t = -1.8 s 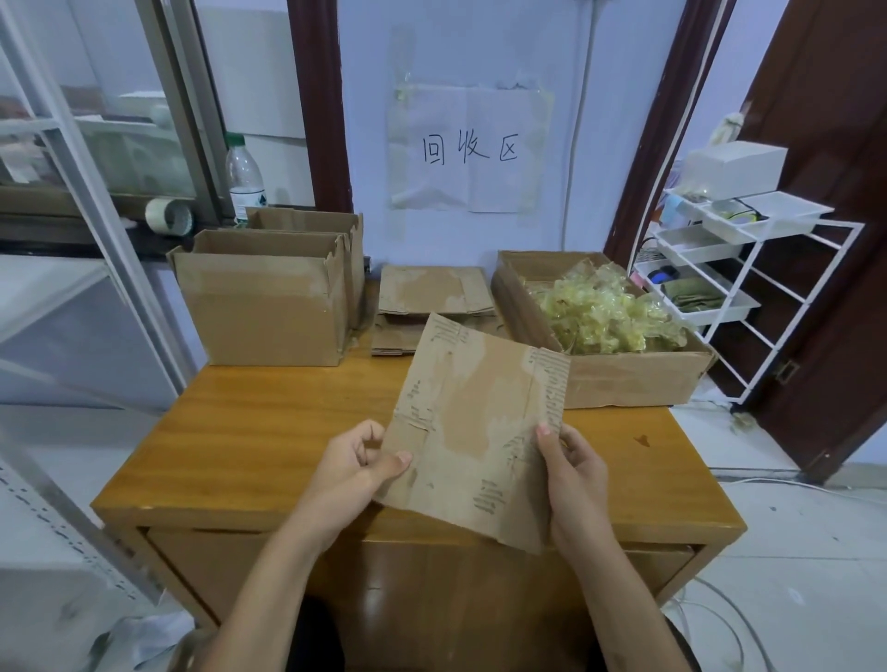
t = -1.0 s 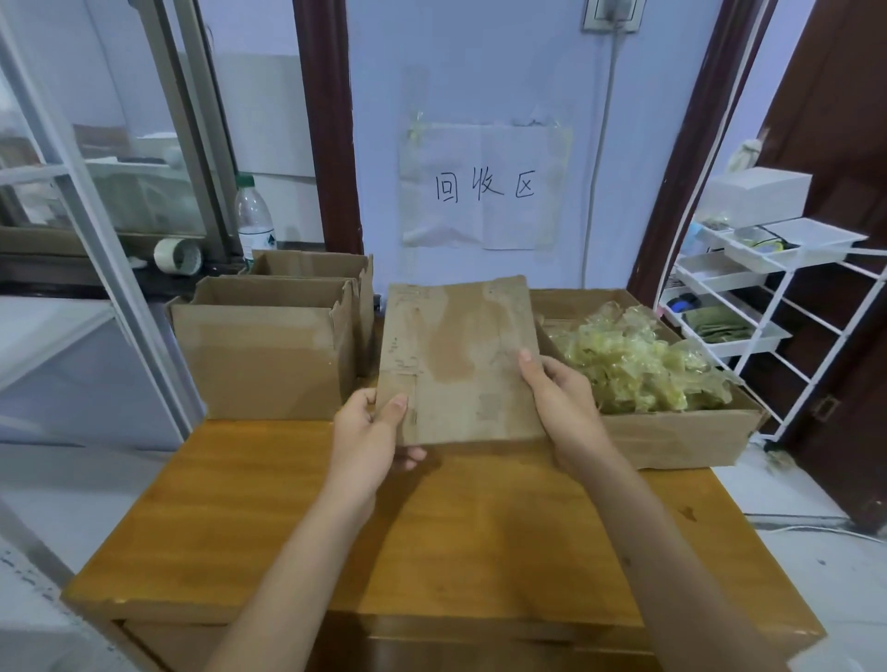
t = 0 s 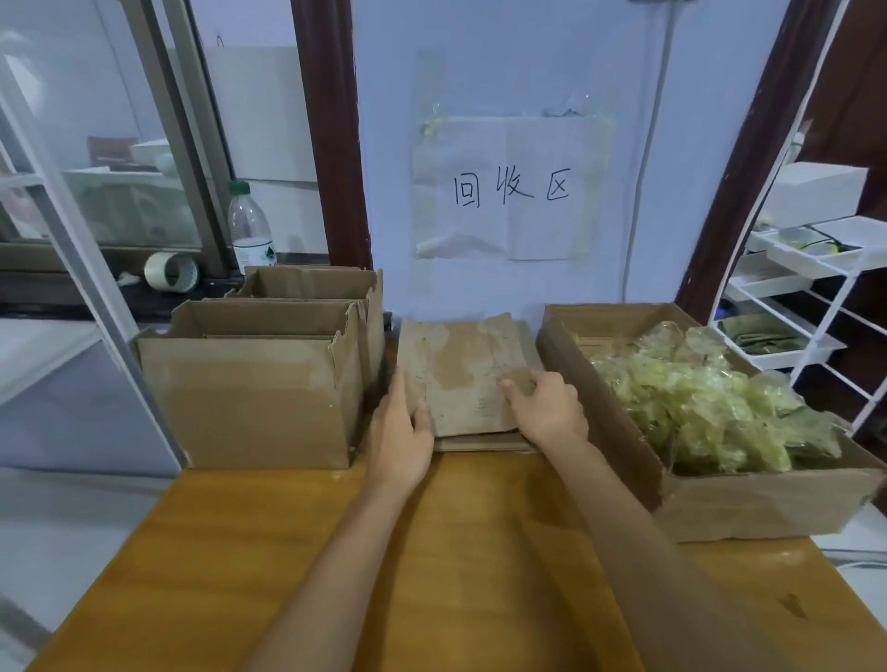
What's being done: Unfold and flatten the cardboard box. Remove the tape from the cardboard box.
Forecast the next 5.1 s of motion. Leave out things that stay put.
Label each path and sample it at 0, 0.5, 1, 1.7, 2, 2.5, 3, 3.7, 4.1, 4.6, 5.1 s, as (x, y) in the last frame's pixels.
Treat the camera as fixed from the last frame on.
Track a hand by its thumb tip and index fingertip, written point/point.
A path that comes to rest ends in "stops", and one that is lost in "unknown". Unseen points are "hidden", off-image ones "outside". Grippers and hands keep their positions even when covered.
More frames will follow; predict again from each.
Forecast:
taped cardboard box: (254, 388) (254, 388) (254, 388) (254, 388) (254, 388) (262, 394) (285, 437) (362, 450) (498, 575) (509, 580) (505, 578)
clear packing tape strip: hidden hidden hidden hidden hidden hidden hidden hidden (508, 656) (518, 671) (511, 664)
left hand: (421, 399)/(394, 358) (434, 401)/(407, 376) (433, 392)/(406, 355) (355, 438)/(352, 400) (213, 427)/(178, 414) (211, 399)/(177, 386) (207, 449)/(157, 428) (239, 479)/(213, 428) (384, 535)/(375, 516) (389, 563)/(372, 494) (376, 536)/(368, 492)
right hand: (507, 375)/(519, 379) (520, 387)/(541, 380) (542, 395)/(552, 377) (417, 439)/(418, 425) (312, 436)/(346, 397) (327, 422)/(355, 384) (398, 427)/(407, 402) (528, 459)/(497, 443) (598, 607)/(608, 530) (631, 617)/(615, 554) (631, 635)/(630, 606)

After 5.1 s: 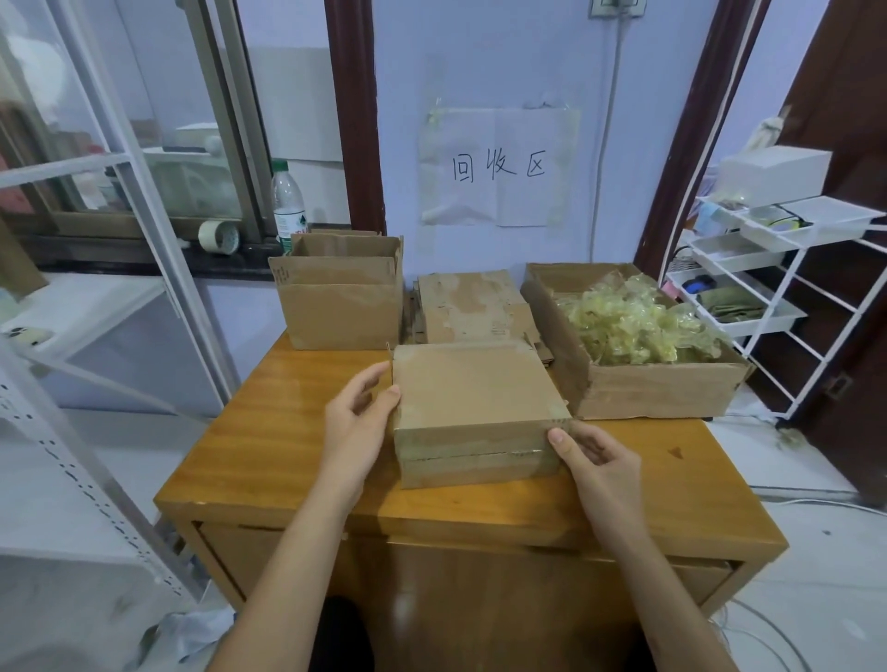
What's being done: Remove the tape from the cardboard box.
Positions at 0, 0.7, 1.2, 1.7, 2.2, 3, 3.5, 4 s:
taped cardboard box: (477, 410) (473, 398) (480, 394) (460, 391) (453, 396) (453, 401) (466, 401) (471, 399)
clear packing tape strip: (478, 454) (478, 438) (486, 395) (466, 387) (461, 390) (462, 390) (476, 384) (483, 375)
left hand: (397, 384)/(391, 359) (457, 373)/(441, 343) (417, 378)/(423, 368) (443, 330)/(420, 304) (440, 328)/(444, 311) stops
right hand: (551, 439)/(553, 427) (549, 433)/(554, 415) (515, 368)/(516, 359) (483, 369)/(481, 340) (468, 369)/(471, 369) (478, 367)/(475, 373) (535, 363)/(525, 337) (522, 367)/(521, 366)

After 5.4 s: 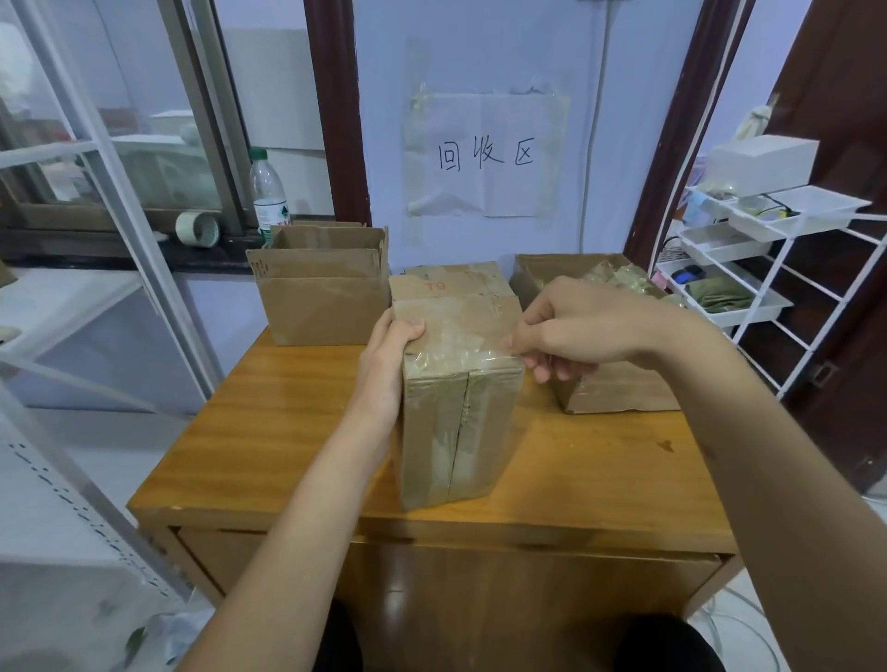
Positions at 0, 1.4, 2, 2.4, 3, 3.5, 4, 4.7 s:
taped cardboard box: (457, 399) (460, 401) (459, 401) (447, 402) (440, 409) stops
clear packing tape strip: (468, 369) (475, 372) (476, 373) (454, 376) (442, 381) (439, 386) (434, 380) (431, 380)
left hand: (417, 324)/(433, 317) (419, 324)/(435, 322) (419, 322)/(431, 316) (414, 298)/(417, 296) (404, 370)/(422, 361) (412, 376)/(424, 348) (385, 359)/(413, 328) (371, 356)/(390, 334)
right hand: (504, 343)/(532, 366) (540, 372)/(532, 363) (557, 372)/(546, 348) (454, 369)/(465, 323) (433, 369)/(458, 367) (428, 372)/(451, 372) stops

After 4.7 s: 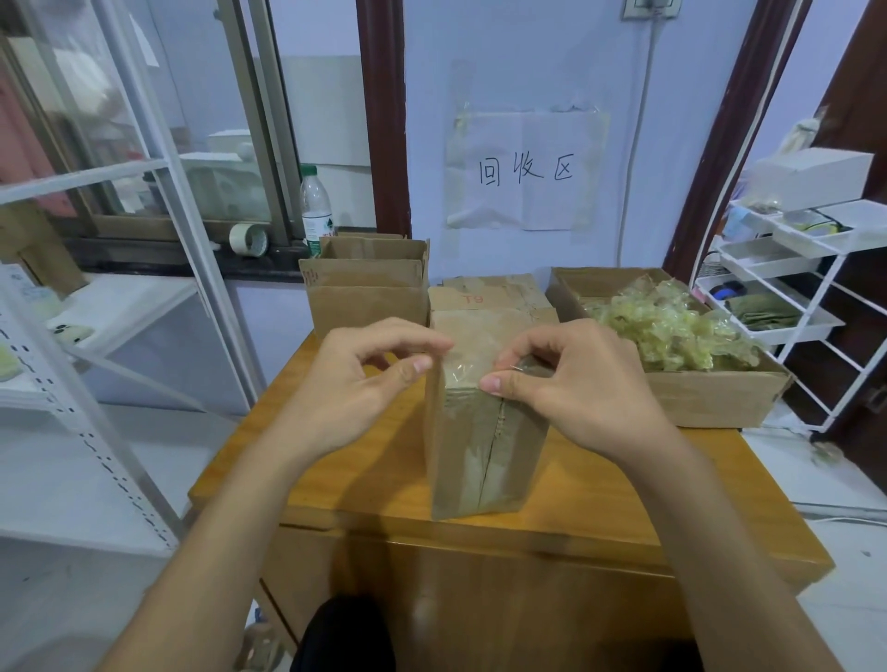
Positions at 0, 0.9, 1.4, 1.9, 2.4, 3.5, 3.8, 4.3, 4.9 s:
clear packing tape strip: (482, 385) (483, 388) (483, 387) (480, 386) (479, 386) (494, 387) (497, 390) (499, 399) (525, 395)
left hand: (425, 360)/(444, 340) (449, 370)/(479, 360) (464, 375)/(467, 382) (442, 365)/(441, 377) (440, 371)/(441, 353) (474, 349)/(484, 337) (477, 348)/(487, 336) (472, 347)/(485, 338) (506, 370)/(501, 346)
right hand: (475, 377)/(503, 382) (480, 374)/(502, 381) (479, 378)/(501, 380) (479, 374)/(502, 377) (481, 372)/(505, 379) (492, 387)/(505, 379) (525, 381)/(516, 387) (529, 402)/(519, 395) (595, 399)/(578, 397)

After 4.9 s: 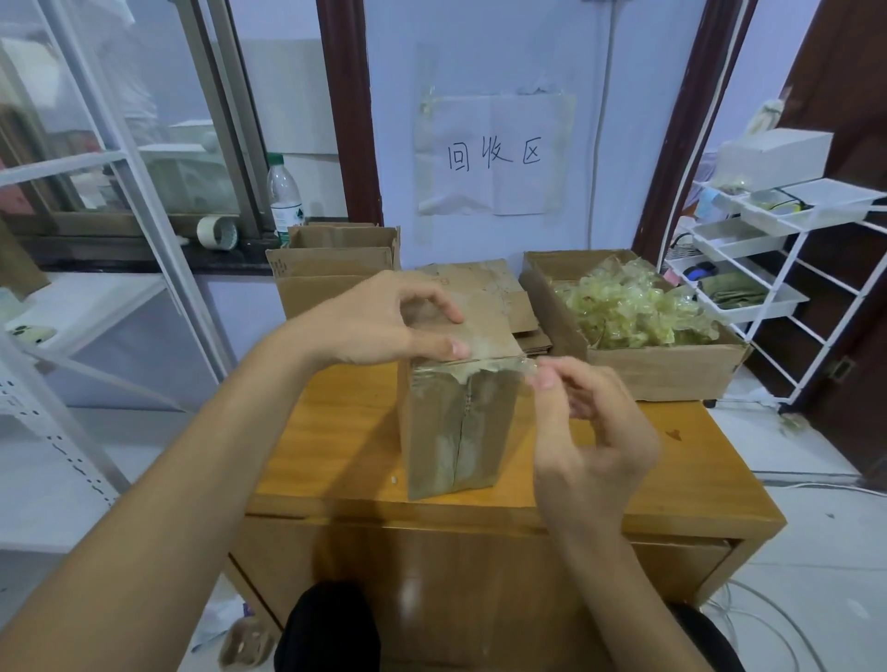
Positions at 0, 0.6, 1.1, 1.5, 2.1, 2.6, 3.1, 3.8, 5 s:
taped cardboard box: (456, 392) (457, 392) (459, 392) (463, 391) (461, 392) (449, 374) (453, 374) (459, 381) (465, 384)
clear packing tape strip: (485, 373) (504, 374) (507, 380) (507, 385) (497, 386) (538, 397) (491, 389) (492, 391) (486, 411)
left hand: (467, 349)/(463, 327) (501, 348)/(490, 314) (502, 353)/(486, 313) (508, 352)/(488, 317) (495, 351)/(483, 315) (469, 366)/(478, 328) (460, 336)/(478, 323) (482, 363)/(469, 326) (494, 356)/(465, 330)
right hand: (549, 373)/(533, 372) (505, 358)/(470, 389) (507, 376)/(467, 387) (504, 385)/(469, 387) (512, 379)/(457, 414) (484, 324)/(400, 388) (435, 382)/(419, 415) (450, 390)/(420, 437) (485, 397)/(461, 434)

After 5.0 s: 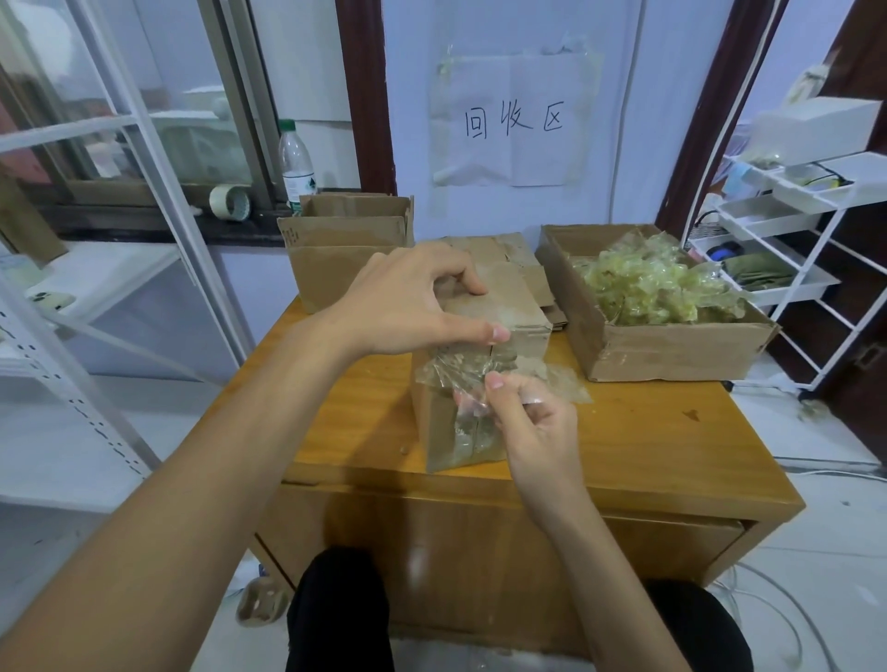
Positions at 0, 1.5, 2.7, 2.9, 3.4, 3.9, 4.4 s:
clear packing tape strip: (499, 384) (518, 435) (485, 375) (476, 387) (495, 436) (473, 478) (515, 439)
left hand: (509, 326)/(480, 299) (476, 339)/(479, 283) stops
right hand: (499, 369)/(473, 406) (487, 439)/(501, 403) (498, 360)/(512, 317) (513, 366)/(511, 338) (506, 423)/(502, 419) (476, 488)/(474, 455) (526, 440)/(488, 428)

